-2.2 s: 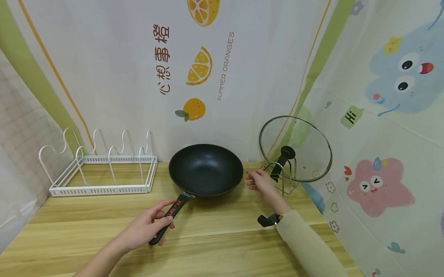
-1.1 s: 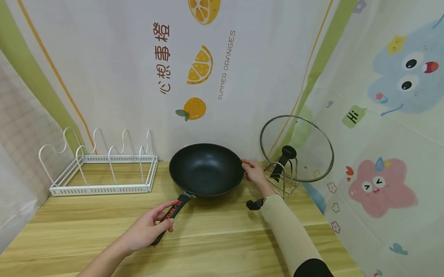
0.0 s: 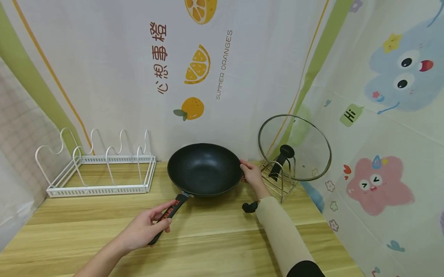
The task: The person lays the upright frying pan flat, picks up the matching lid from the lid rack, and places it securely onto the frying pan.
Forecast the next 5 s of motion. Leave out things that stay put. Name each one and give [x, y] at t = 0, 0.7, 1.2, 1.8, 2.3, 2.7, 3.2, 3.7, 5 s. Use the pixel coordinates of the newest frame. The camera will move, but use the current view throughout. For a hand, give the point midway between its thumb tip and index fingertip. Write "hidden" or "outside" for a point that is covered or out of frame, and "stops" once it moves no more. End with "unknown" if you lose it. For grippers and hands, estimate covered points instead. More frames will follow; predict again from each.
left hand: [171, 211] [168, 209] [164, 207] [159, 205] [157, 203] [155, 202] [152, 201] [151, 200] [147, 197]
right hand: [237, 162] [237, 163] [238, 165] [238, 166] [238, 168] [237, 169] stops

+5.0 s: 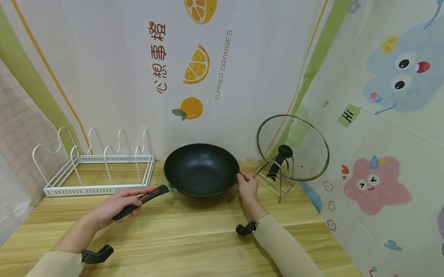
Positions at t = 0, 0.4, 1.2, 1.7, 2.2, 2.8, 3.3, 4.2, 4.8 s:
right hand: [235, 172] [235, 172] [235, 173] [235, 174] [237, 175] [257, 164] [283, 154] [285, 161] [273, 157]

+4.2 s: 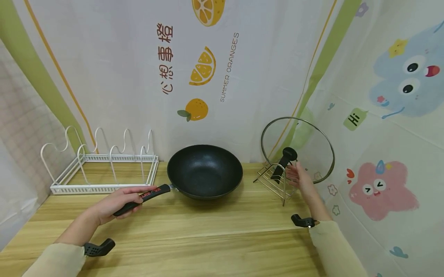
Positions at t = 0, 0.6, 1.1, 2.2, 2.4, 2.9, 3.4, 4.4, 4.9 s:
glass lid with black handle: [298, 150] [298, 150] [298, 150] [299, 150] [299, 150] [300, 149] [301, 146] [309, 135] [314, 127]
right hand: [289, 164] [278, 159] [273, 156] [274, 159] [273, 159] [274, 158] [275, 157] [280, 147] [283, 140]

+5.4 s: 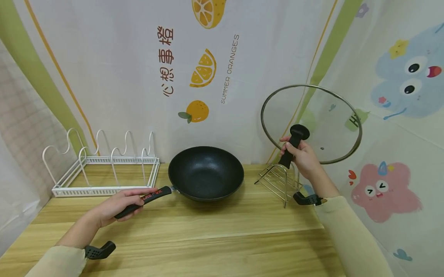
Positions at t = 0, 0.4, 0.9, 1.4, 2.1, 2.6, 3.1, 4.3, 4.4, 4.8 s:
glass lid with black handle: [311, 125] [301, 124] [288, 128] [279, 138] [266, 149] [258, 152] [252, 156] [231, 164] [230, 164] [224, 165]
right hand: [280, 141] [272, 145] [263, 149] [260, 150] [255, 150] [250, 150] [246, 151] [227, 154] [226, 155] [219, 154]

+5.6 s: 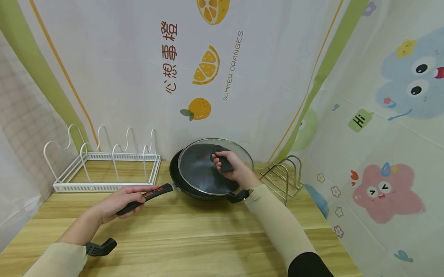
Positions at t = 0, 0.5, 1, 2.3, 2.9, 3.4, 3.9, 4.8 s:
glass lid with black handle: [216, 166] [212, 168] [209, 168] stops
right hand: [211, 155] [207, 156] [204, 156] [203, 157] [202, 158] [202, 158] [202, 158] [208, 164]

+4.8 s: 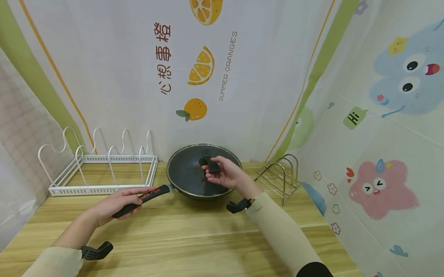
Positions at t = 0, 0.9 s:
right hand: [204, 164] [218, 182]

